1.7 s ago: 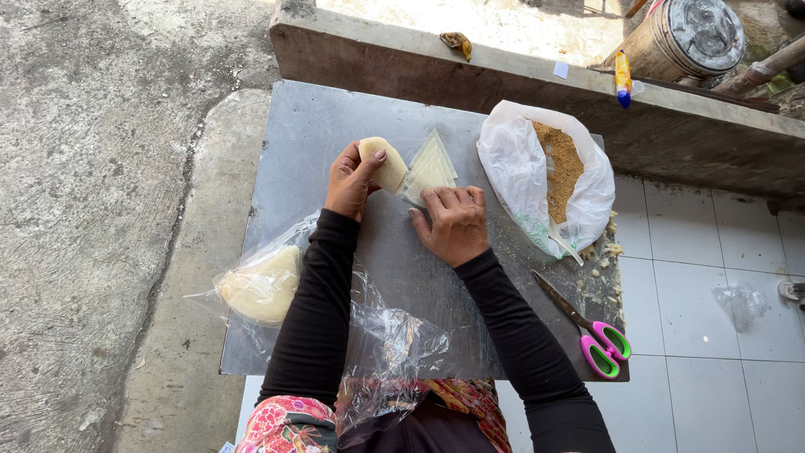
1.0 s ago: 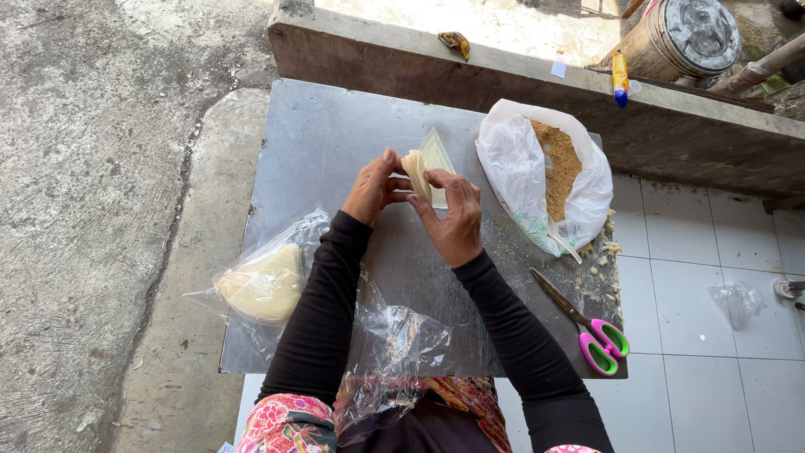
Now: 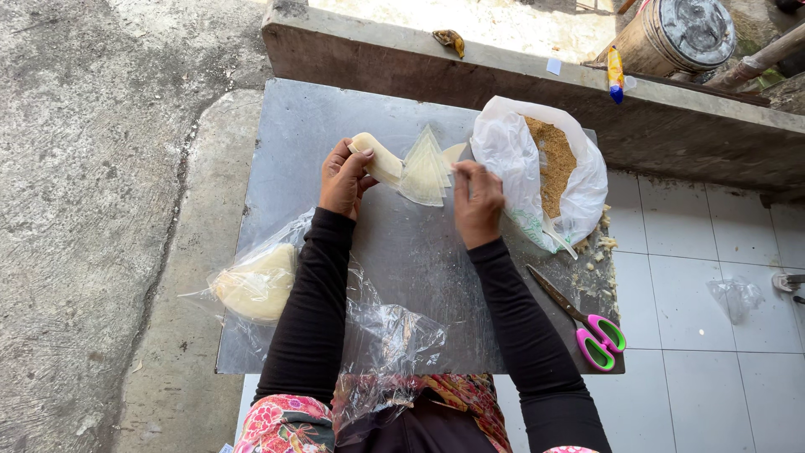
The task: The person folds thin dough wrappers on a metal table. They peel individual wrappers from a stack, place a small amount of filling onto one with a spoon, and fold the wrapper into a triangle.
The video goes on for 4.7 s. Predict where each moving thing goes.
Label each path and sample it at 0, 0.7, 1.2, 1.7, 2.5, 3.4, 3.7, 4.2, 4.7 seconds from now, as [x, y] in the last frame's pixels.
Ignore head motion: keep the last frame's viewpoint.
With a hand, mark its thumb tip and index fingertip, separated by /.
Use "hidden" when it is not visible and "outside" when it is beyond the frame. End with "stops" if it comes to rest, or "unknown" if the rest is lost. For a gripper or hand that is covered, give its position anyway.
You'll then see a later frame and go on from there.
small stack of triangular dough wrappers: [379, 159] [376, 160] [376, 159] [394, 168] [408, 178] [383, 167] [373, 157] stops
thin triangular dough wrapper: [453, 157] [423, 178] [420, 185] [419, 203] [419, 203] [419, 203] [419, 203] [419, 203] hidden
thin triangular dough wrapper: hidden hidden hidden hidden hidden [444, 176] [426, 187] [467, 188] [421, 197]
left hand: [368, 150]/[365, 148] [366, 152]/[363, 150] [367, 153]/[365, 149] [388, 162]/[388, 161] [413, 187]/[411, 178] [380, 163]/[372, 156] [368, 153]/[358, 147] stops
right hand: [454, 171]/[458, 169] [423, 202]/[419, 194] [421, 205]/[418, 196] [427, 199]/[436, 183] [410, 208]/[425, 181] [455, 181]/[465, 160] [439, 193]/[443, 174] [483, 190]/[484, 181] [435, 204]/[434, 198]

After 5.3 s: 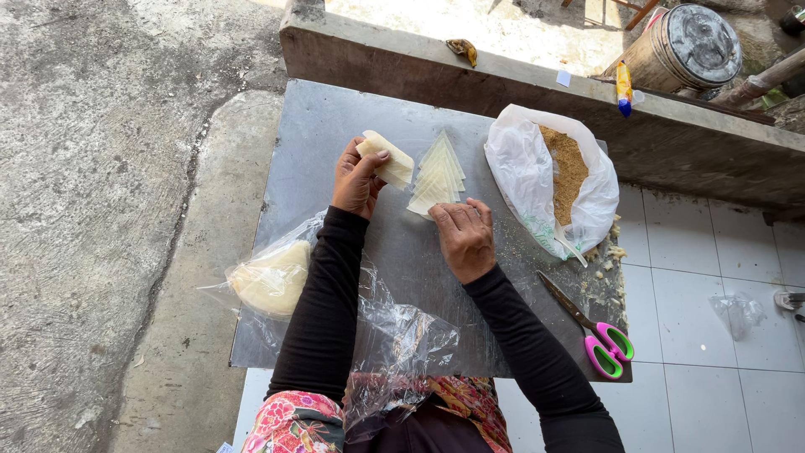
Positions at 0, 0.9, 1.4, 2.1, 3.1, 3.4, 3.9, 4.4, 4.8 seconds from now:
small stack of triangular dough wrappers: [387, 159] [389, 157] [401, 164] [416, 182] [395, 165] stops
thin triangular dough wrapper: [431, 196] [428, 202] [427, 215] [427, 215] [427, 215] hidden hidden hidden hidden
thin triangular dough wrapper: hidden hidden hidden [458, 186] [477, 185] [431, 203] [428, 210] [428, 206] [475, 192]
left hand: [384, 152]/[374, 147] [385, 151]/[375, 146] [401, 160]/[393, 153] [414, 175]/[411, 170] [388, 154]/[384, 150] stops
right hand: [439, 217]/[434, 207] [435, 222]/[429, 209] [449, 204]/[454, 189] [466, 190]/[468, 179] [480, 190]/[496, 165] [440, 215]/[435, 192] [434, 232]/[426, 216] [440, 222]/[438, 207] [499, 197]/[498, 184]

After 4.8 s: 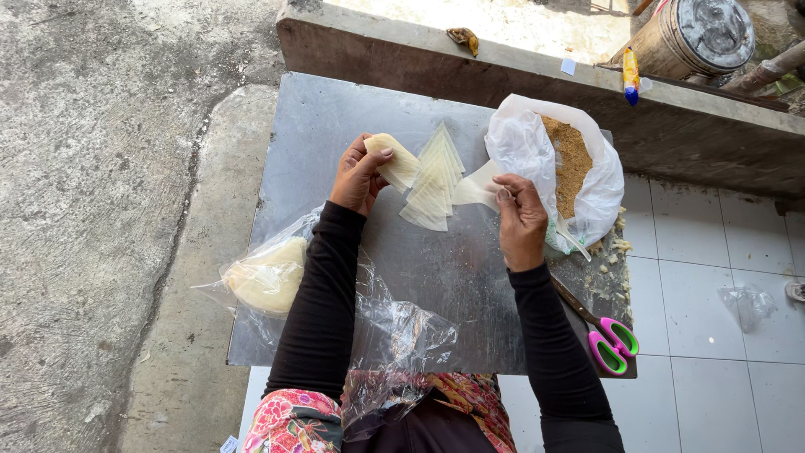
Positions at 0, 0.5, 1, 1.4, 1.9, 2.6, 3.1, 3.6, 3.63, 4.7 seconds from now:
thin triangular dough wrapper: [477, 187] [481, 187] [487, 192] [487, 192] [484, 197] [483, 192] [484, 191] [485, 200] [484, 195] [494, 182]
right hand: [501, 192]/[500, 179] [511, 199]/[501, 175] [513, 193]/[512, 179] [494, 200]/[516, 180] [500, 195]/[517, 181] [492, 198]/[502, 177] [494, 195]/[494, 188] [507, 188]/[504, 179] [507, 189]/[502, 179] [492, 185]/[497, 181]

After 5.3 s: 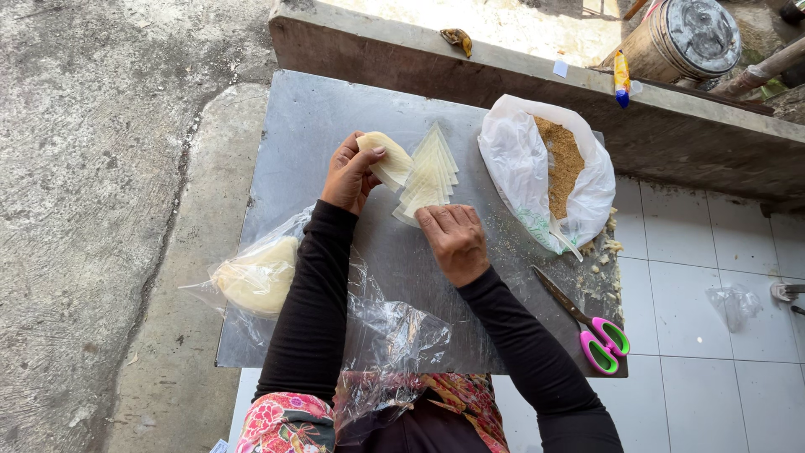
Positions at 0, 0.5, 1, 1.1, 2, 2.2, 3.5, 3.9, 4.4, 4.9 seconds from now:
small stack of triangular dough wrappers: [387, 159] [388, 160] [390, 159] [392, 161] [415, 189] [400, 174] [384, 159] [385, 158] [394, 159] [411, 168]
thin triangular dough wrapper: [419, 205] [421, 205] [418, 217] [419, 223] [419, 223] [419, 223] hidden hidden hidden hidden
thin triangular dough wrapper: hidden hidden hidden hidden [434, 188] [465, 179] [421, 214] [420, 217] [415, 234] [415, 234]
left hand: [379, 149]/[374, 144] [380, 149]/[375, 145] [383, 149]/[380, 144] [387, 151]/[383, 145] [423, 185]/[420, 177] [403, 162]/[398, 161] [378, 142]/[374, 143] [381, 143]/[375, 143] [381, 141]/[387, 144] [410, 163]/[411, 161]
right hand: [426, 223]/[421, 208] [423, 226]/[417, 212] [412, 235]/[420, 213] [424, 216]/[430, 200] [442, 190]/[443, 177] [476, 183]/[476, 174] [423, 234]/[418, 225] [419, 237]/[415, 226] [436, 207]/[438, 192] [415, 181]/[425, 166]

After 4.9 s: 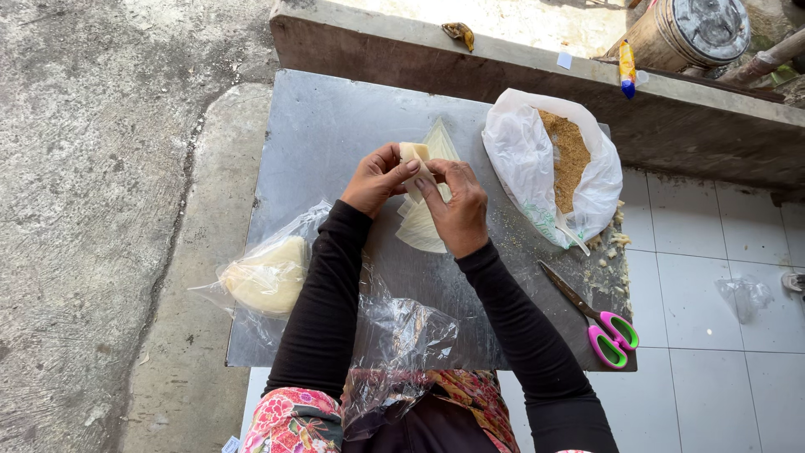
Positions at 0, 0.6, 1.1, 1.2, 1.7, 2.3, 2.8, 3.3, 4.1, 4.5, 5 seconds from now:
small stack of triangular dough wrappers: [415, 166] [393, 155] [391, 154] [392, 154] [393, 155] [404, 158] [414, 161] [407, 161] [393, 152] stops
thin triangular dough wrapper: hidden [432, 202] [421, 225] [421, 225] [420, 229] [420, 239] [420, 239] [420, 239] [420, 239] [420, 239] hidden
thin triangular dough wrapper: hidden hidden hidden hidden hidden hidden hidden [457, 177] [420, 233] [462, 207] [423, 223]
left hand: [414, 161]/[415, 159] [386, 142]/[386, 137] [385, 141]/[386, 136] [385, 141]/[386, 136] [387, 142]/[387, 136] [387, 138]/[398, 143] [413, 162]/[409, 163] [408, 154]/[404, 153] [393, 144]/[387, 143] stops
right hand: [420, 179]/[429, 164] [445, 216]/[442, 206] [432, 245]/[426, 231] [432, 246]/[426, 232] [429, 248]/[423, 236] [436, 207]/[440, 192] [407, 185]/[431, 150] [468, 177]/[467, 170] [422, 256]/[419, 239] [482, 208]/[478, 199] [438, 236]/[437, 222]

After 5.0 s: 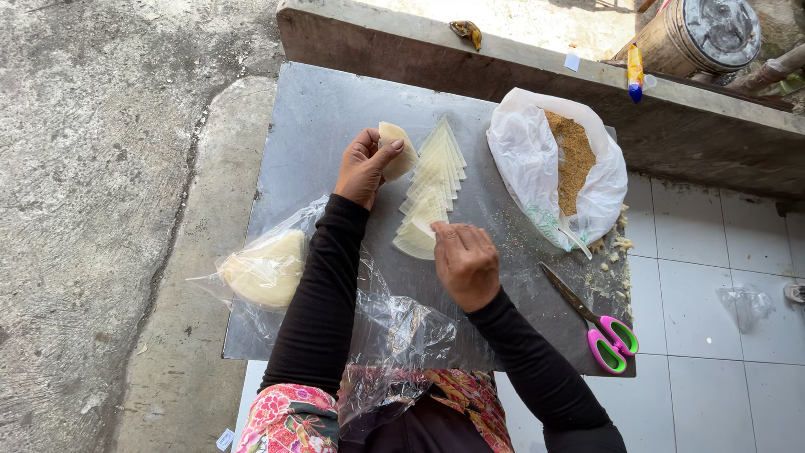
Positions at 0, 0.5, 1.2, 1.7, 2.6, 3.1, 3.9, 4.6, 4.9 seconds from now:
small stack of triangular dough wrappers: [398, 150] [398, 151] [401, 150] [423, 159] [405, 154] [401, 152] [405, 153] [451, 173] [473, 195]
thin triangular dough wrapper: [425, 223] [421, 236] [416, 248] [418, 253] [418, 253] hidden hidden hidden hidden
thin triangular dough wrapper: hidden hidden hidden hidden [429, 222] [418, 244] [416, 252] stops
left hand: [398, 142]/[392, 141] [398, 143]/[392, 143] [400, 142]/[396, 144] [412, 156]/[417, 155] [399, 143]/[399, 138] [397, 139]/[397, 138] [400, 138]/[400, 140] [401, 139]/[440, 168] [385, 126]/[422, 145]
right hand: [440, 236]/[439, 222] [424, 255]/[420, 239] [415, 266]/[419, 242] [414, 180]/[435, 149] [442, 238]/[441, 228] [419, 261]/[416, 248] [409, 271]/[413, 253] [439, 177]/[451, 162] [482, 189]/[484, 182]

